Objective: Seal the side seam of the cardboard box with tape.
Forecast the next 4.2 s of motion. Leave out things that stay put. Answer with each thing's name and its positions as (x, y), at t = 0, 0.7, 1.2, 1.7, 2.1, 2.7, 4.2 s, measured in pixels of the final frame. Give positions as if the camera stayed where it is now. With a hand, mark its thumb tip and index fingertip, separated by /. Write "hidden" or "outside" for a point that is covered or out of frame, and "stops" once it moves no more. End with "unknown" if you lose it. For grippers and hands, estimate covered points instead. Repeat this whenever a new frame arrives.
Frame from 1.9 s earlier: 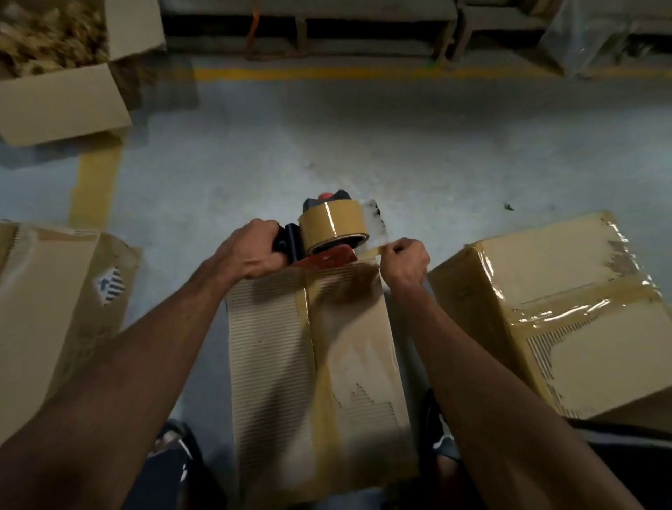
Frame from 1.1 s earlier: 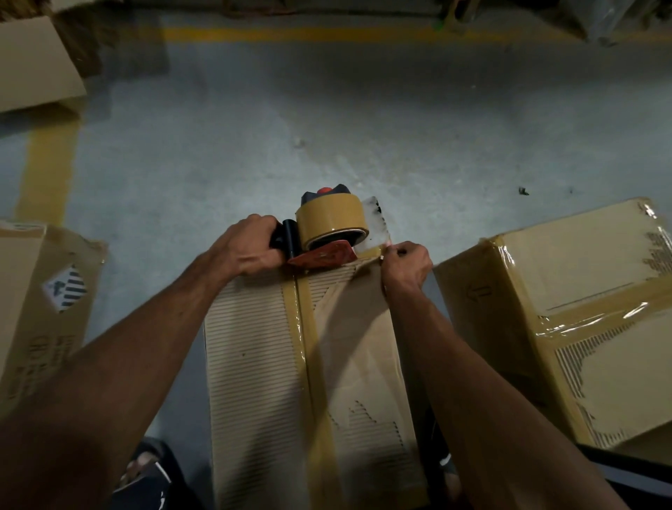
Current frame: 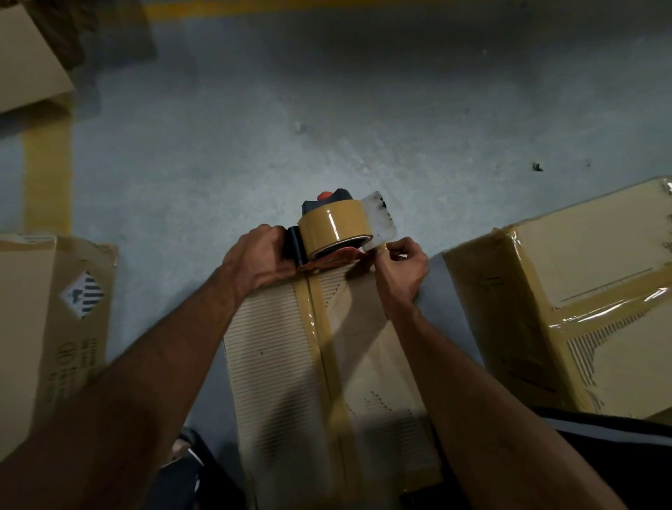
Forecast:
red and black tape dispenser with brown tape: (331, 231) (329, 232) (262, 250) (243, 253) (243, 254) (226, 255) (159, 291)
taped cardboard box with torn corrugated top: (328, 384) (328, 384) (328, 384) (328, 384) (328, 384) (327, 375) (339, 282)
left hand: (306, 262)/(286, 255) (301, 264)/(281, 250) (219, 272)/(208, 264) (205, 280)/(192, 266) (205, 280)/(193, 267) (184, 282)/(172, 266) (140, 331)/(133, 340)
right hand: (379, 244)/(383, 254) (380, 245)/(384, 254) (370, 236)/(383, 253) (347, 243)/(381, 251) (295, 292)/(294, 274) (289, 305)/(289, 280) (204, 308)/(224, 259)

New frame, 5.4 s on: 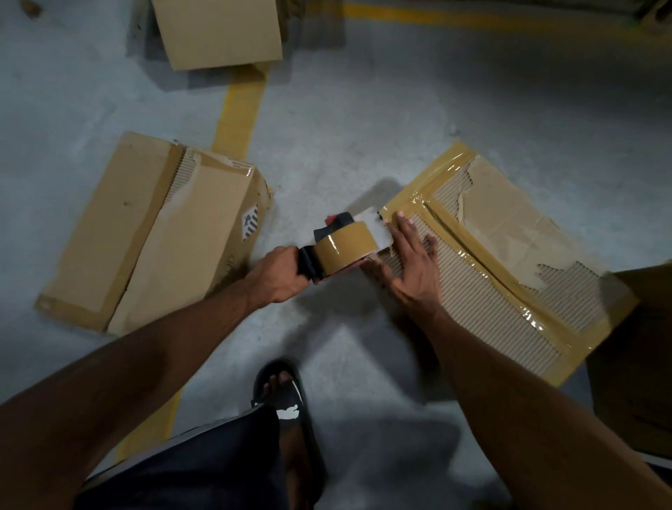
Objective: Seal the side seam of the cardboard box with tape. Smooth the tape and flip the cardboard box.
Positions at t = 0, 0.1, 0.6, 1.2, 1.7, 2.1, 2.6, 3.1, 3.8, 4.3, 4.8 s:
red and black tape dispenser with brown tape: (340, 247) (344, 249) (346, 250) (325, 257) (320, 257) (334, 292) (321, 281) stops
taped cardboard box with torn corrugated top: (502, 265) (502, 265) (493, 278) (490, 277) (493, 273) (498, 273) (502, 283) (498, 296) (466, 280) (461, 276) (445, 332)
left hand: (304, 276)/(299, 273) (305, 274)/(299, 268) (302, 270)/(297, 257) (280, 249)/(278, 241) (310, 291)/(308, 293) (349, 314)/(344, 282) (474, 474)/(458, 392) (469, 454)/(461, 399) (424, 434)/(415, 370) (451, 435)/(418, 377) (415, 493)/(383, 433)
right hand: (378, 252)/(391, 219) (390, 246)/(392, 220) (317, 268)/(385, 236) (334, 277)/(367, 258) (391, 309)/(392, 272) (432, 361)/(429, 311) (502, 428)/(501, 381) (455, 471)/(463, 409) (539, 420)/(538, 369) (561, 422)/(548, 372) outside/(524, 473)

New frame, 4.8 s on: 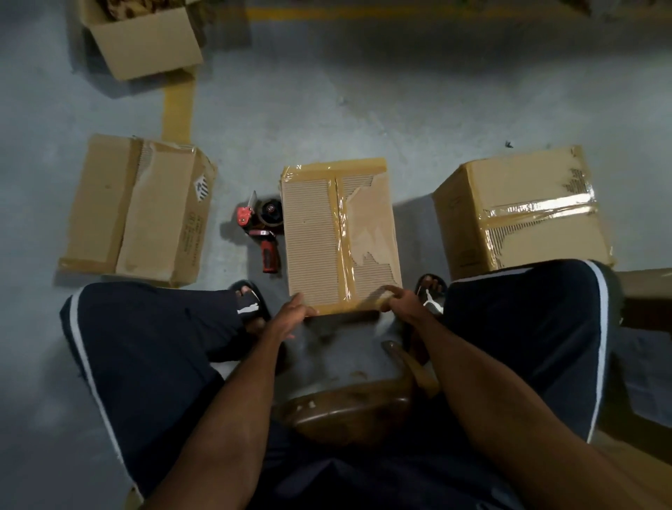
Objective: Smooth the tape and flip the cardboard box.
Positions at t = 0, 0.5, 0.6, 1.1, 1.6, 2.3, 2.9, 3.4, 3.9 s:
left hand: (317, 312)/(302, 293) (319, 304)/(314, 286) (324, 291)/(317, 272) (307, 202)/(299, 179) (300, 171)/(299, 184) (300, 170)/(300, 182) (301, 171)/(300, 180) (302, 170)/(298, 179) (313, 173)/(303, 181)
right hand: (385, 312)/(382, 297) (363, 299)/(375, 272) (356, 289)/(369, 262) (320, 213)/(324, 186) (309, 180)/(312, 181) (355, 161)/(359, 173) (362, 160)/(364, 173) (354, 166)/(361, 173) (350, 167)/(356, 175)

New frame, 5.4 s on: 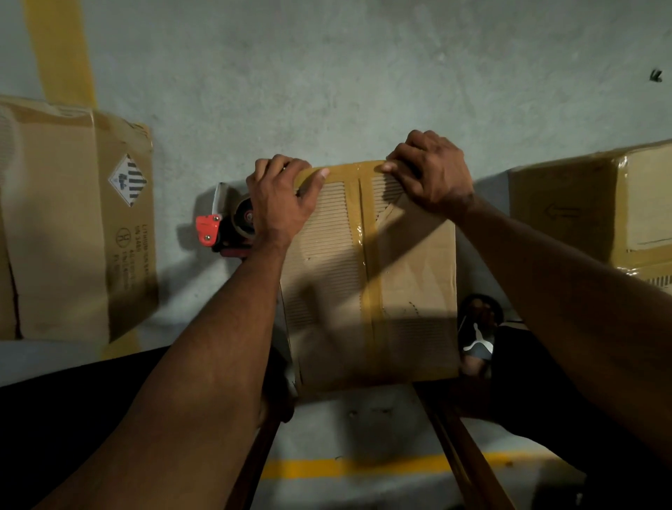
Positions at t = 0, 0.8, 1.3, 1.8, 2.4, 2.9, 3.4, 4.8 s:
taped cardboard box with torn corrugated top: (369, 276) (365, 278) (376, 333) (403, 436) (408, 438) (405, 466) (410, 478) outside
left hand: (322, 169)/(307, 171) (324, 329)/(289, 292) (328, 439)/(264, 361) outside/(236, 482) outside outside outside outside
right hand: (387, 160)/(398, 162) (408, 316)/(450, 277) (444, 429)/(501, 362) outside/(623, 467) (502, 471)/(605, 435) (505, 480)/(613, 447) (498, 478)/(621, 439) outside/(589, 462)

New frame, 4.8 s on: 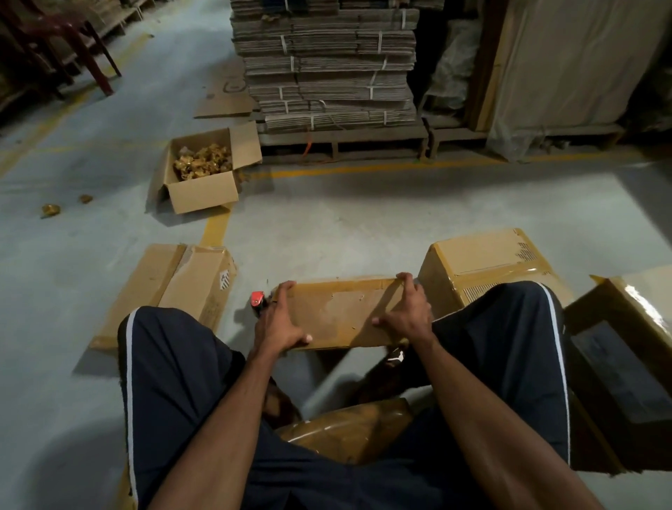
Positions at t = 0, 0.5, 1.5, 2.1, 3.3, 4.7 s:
taped cardboard box with torn corrugated top: (344, 312) (398, 243) (477, 256) (500, 270) (441, 285) (441, 285)
left hand: (314, 343)/(294, 283) (353, 302)/(344, 255) (432, 272)/(418, 244) (450, 281)/(439, 254) (430, 279)/(434, 264) (196, 363)/(194, 359)
right hand: (370, 321)/(398, 278) (423, 306)/(463, 286) (468, 324)/(498, 315) (454, 315)/(483, 318) (432, 290)/(454, 291) (219, 344)/(219, 340)

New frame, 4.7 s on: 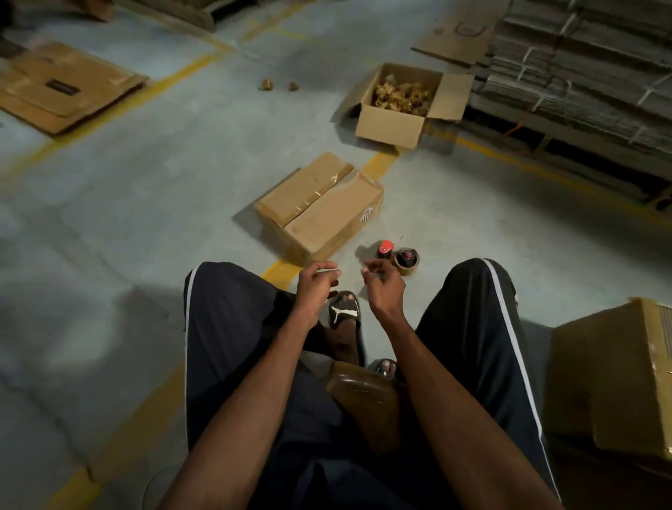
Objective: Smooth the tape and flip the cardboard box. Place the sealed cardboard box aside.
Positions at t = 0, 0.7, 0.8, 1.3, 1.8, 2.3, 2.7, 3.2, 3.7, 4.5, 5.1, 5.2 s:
cardboard box with striped diamond label: (319, 206) (319, 206) (319, 206) (319, 206) (329, 219) (328, 223) (330, 222) (346, 212) (465, 154) (530, 210) (524, 227) (521, 233)
left hand: (339, 273)/(338, 268) (330, 253)/(331, 247) (327, 250)/(328, 245) (322, 248)/(308, 240) (334, 266)/(344, 256) (291, 239)/(277, 225) (299, 228)/(288, 214) (319, 191)/(306, 159) (434, 193)/(422, 151) (521, 222)/(523, 177) (495, 227)/(492, 186) (493, 229)/(489, 188)
right hand: (364, 269)/(364, 265) (347, 264)/(348, 262) (344, 260)/(344, 259) (323, 264)/(326, 257) (346, 261)/(341, 242) (346, 259)/(342, 249) (343, 249)/(355, 231) (389, 205)/(408, 173) (537, 222)/(581, 185) (611, 275)/(671, 257) (585, 279)/(631, 256) (578, 279)/(625, 258)

